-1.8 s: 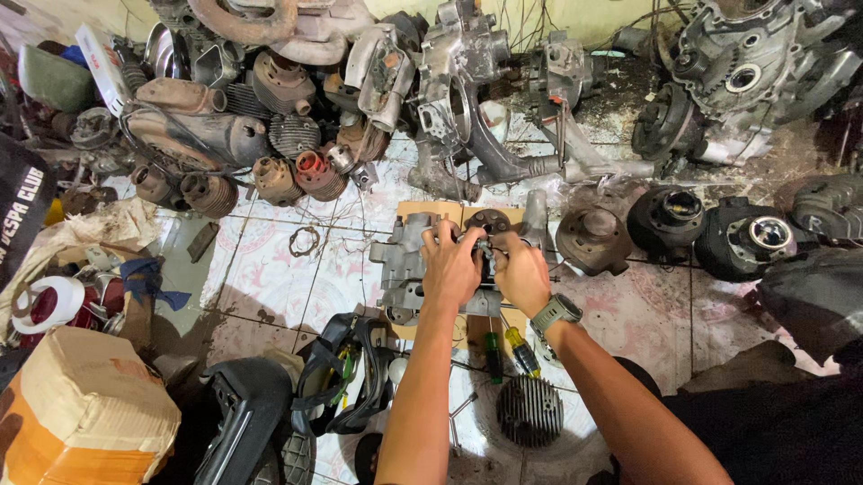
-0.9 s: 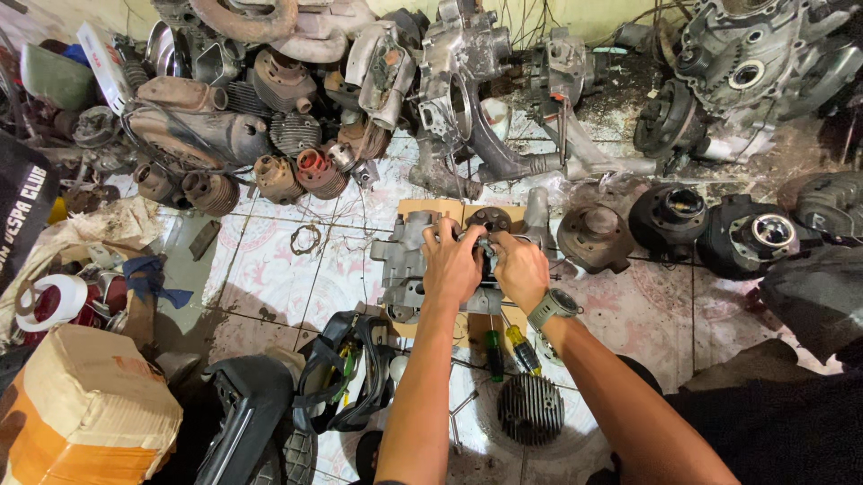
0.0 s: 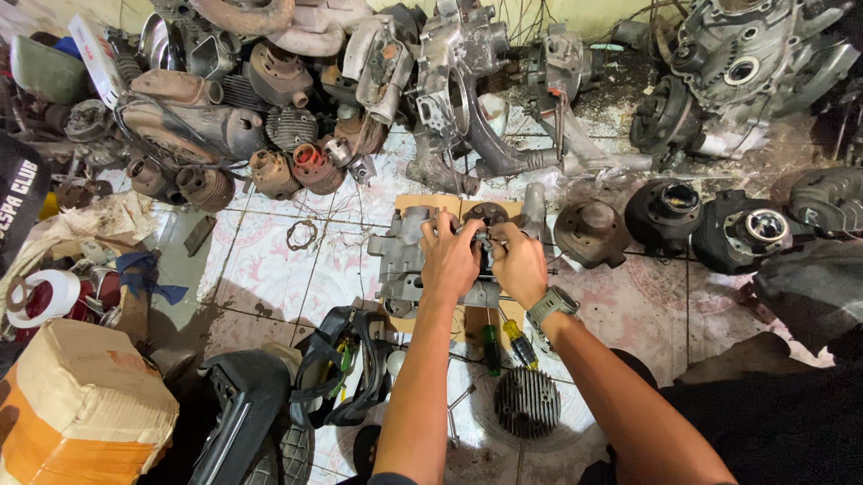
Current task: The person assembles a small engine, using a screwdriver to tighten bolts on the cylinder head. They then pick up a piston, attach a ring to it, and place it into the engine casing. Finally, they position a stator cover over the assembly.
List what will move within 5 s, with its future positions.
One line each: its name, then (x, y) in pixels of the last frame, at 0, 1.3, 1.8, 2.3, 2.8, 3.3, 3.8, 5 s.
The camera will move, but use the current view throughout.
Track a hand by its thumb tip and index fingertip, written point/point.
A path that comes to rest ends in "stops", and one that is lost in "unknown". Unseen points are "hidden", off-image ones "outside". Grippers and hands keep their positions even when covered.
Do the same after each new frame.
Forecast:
left hand: (478, 244)/(477, 234) (376, 329)/(377, 310) (364, 344)/(372, 333) (323, 338)/(332, 328) (359, 419)/(347, 394) (364, 421)/(356, 406) (380, 407)/(383, 396) (434, 388)/(438, 392)
right hand: (496, 243)/(492, 232) (453, 393)/(442, 389) (467, 418)/(451, 410) (460, 392)/(450, 386) (384, 391)/(364, 385) (457, 407)/(446, 399) (457, 424)/(451, 431) (500, 373)/(494, 369)

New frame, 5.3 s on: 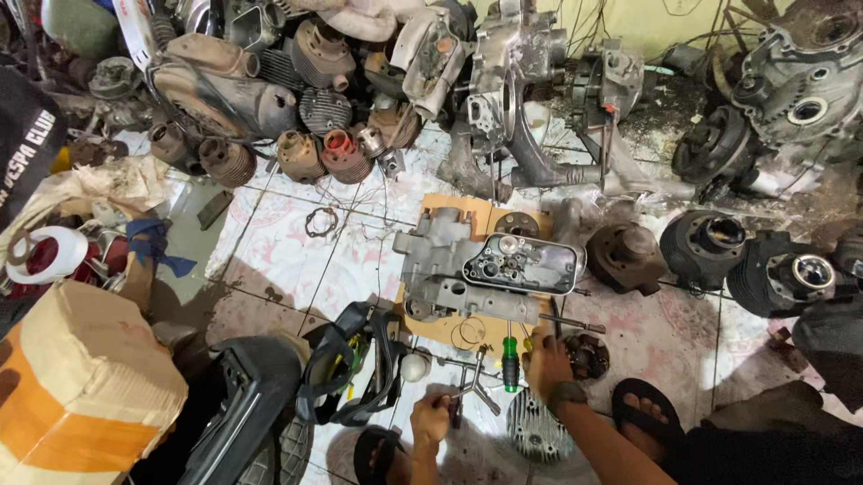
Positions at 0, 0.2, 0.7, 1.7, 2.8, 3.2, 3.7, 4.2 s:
yellow and black handled screwdriver: (535, 339) (534, 341) (550, 347) (610, 287) (610, 271) (607, 268) (608, 270) (607, 262)
left hand: (446, 397)/(448, 398) (450, 397)/(452, 397) (450, 395)/(454, 397) (532, 269)/(532, 236) (525, 261)/(528, 247) stops
right hand: (526, 355)/(535, 327) (530, 359)/(536, 328) (554, 373)/(555, 355) (609, 311)/(615, 275) (619, 284)/(609, 262) (620, 280)/(608, 258) (633, 286)/(627, 262) (643, 257)/(657, 254)

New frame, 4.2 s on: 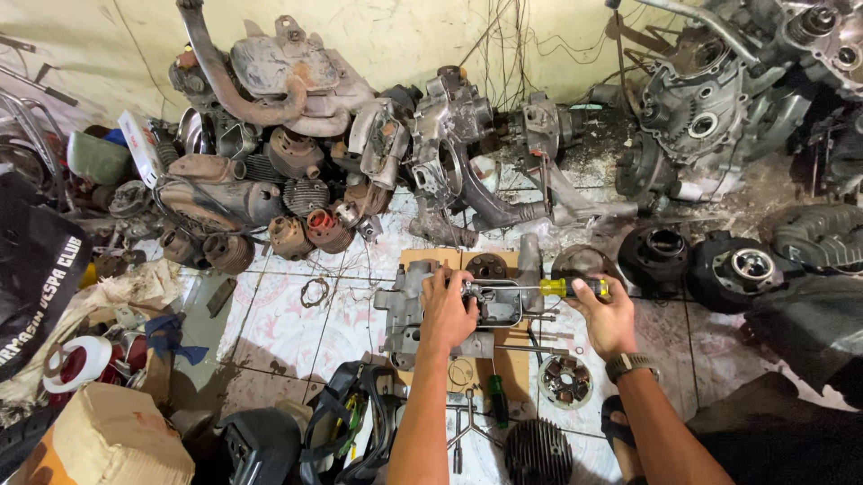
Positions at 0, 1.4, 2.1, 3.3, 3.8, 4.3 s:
yellow and black handled screwdriver: (553, 287) (552, 289) (551, 290) (536, 323) hidden hidden
right hand: (574, 279)/(589, 273) (578, 272)/(610, 283) (571, 279)/(605, 286) (540, 326)/(540, 311) (519, 320)/(525, 318) (573, 278)/(571, 275)

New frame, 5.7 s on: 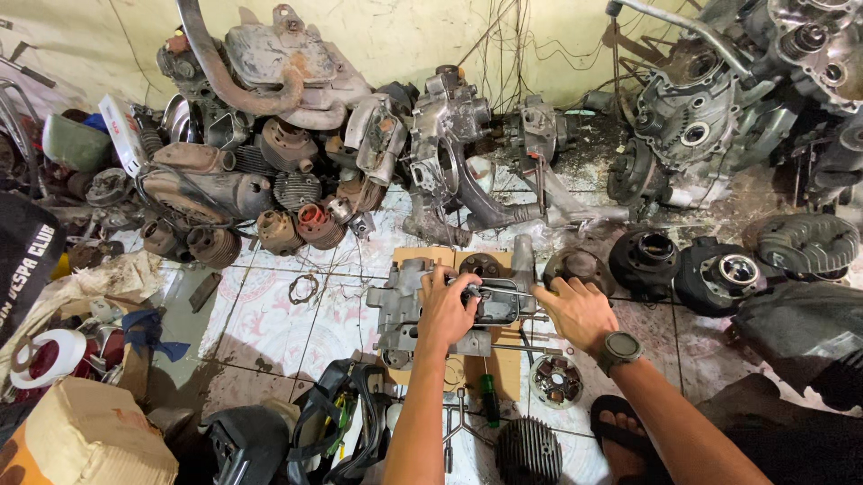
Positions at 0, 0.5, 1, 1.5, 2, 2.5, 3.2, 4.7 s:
right hand: (545, 302)/(538, 296) (544, 299)/(538, 289) (544, 299)/(539, 291) (531, 295)/(551, 290) (530, 294)/(550, 288) (530, 293)/(550, 289) (528, 292)/(549, 293) (536, 297)/(548, 291)

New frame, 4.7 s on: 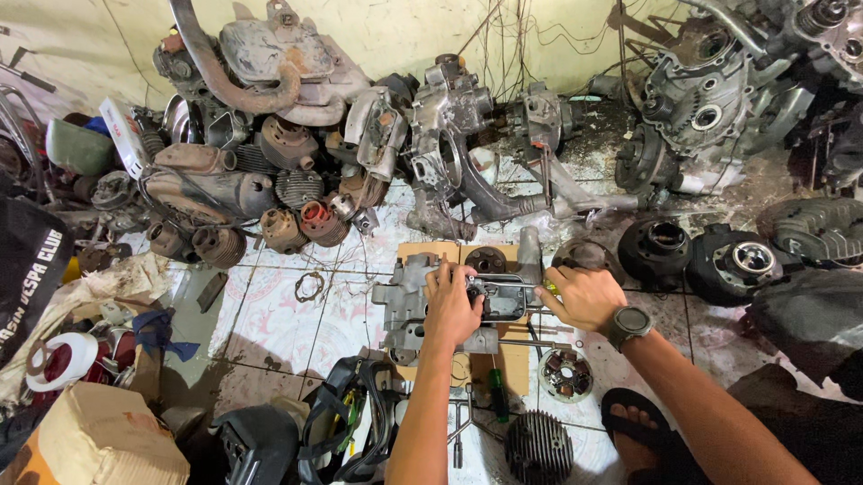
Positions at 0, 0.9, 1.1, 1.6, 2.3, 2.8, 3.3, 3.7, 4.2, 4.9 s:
yellow and black handled screwdriver: (546, 286) (543, 286) (545, 289) (543, 290) (544, 288) (544, 268) (559, 292) (551, 292) (552, 293) (546, 285)
right hand: (541, 294)/(555, 287) (536, 295)/(560, 294) (538, 297)/(558, 289) (538, 295)/(559, 287) (536, 294)/(556, 291) (534, 280)/(551, 275) (551, 303)/(574, 293) (545, 304)/(560, 291) stops

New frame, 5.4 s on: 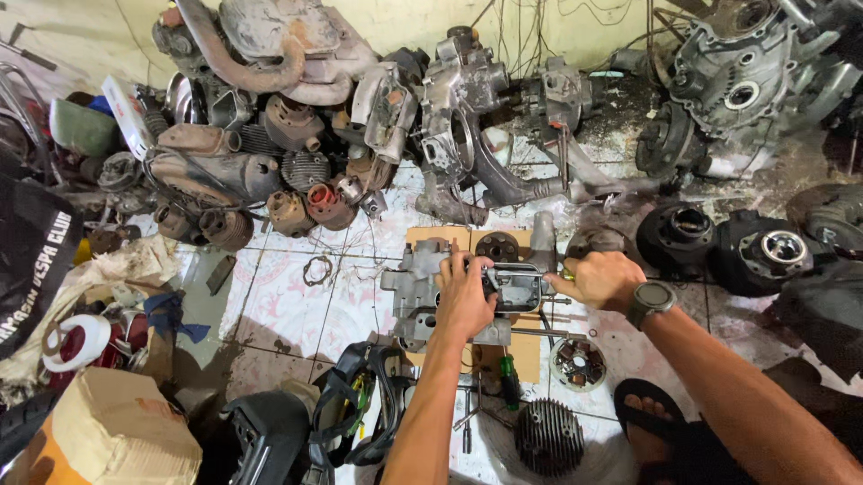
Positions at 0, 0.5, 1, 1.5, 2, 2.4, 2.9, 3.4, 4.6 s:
yellow and black handled screwdriver: (560, 275) (560, 278) (558, 272) (584, 285) (570, 350) (494, 449) (489, 467) hidden (471, 481)
left hand: (494, 297)/(488, 269) (501, 293)/(487, 270) (502, 296)/(488, 269) (503, 288)/(489, 270) (492, 285)/(468, 252) (409, 401)/(407, 384) (396, 401)/(396, 392) (398, 404)/(399, 395) (402, 396)/(402, 389)
right hand: (551, 281)/(577, 282) (553, 284)/(576, 282) (548, 280)/(574, 284) (568, 281)/(591, 282) (543, 305)/(565, 304) (504, 419)/(503, 390) (489, 467)/(486, 442) (495, 463)/(487, 442) (544, 372)/(568, 355)

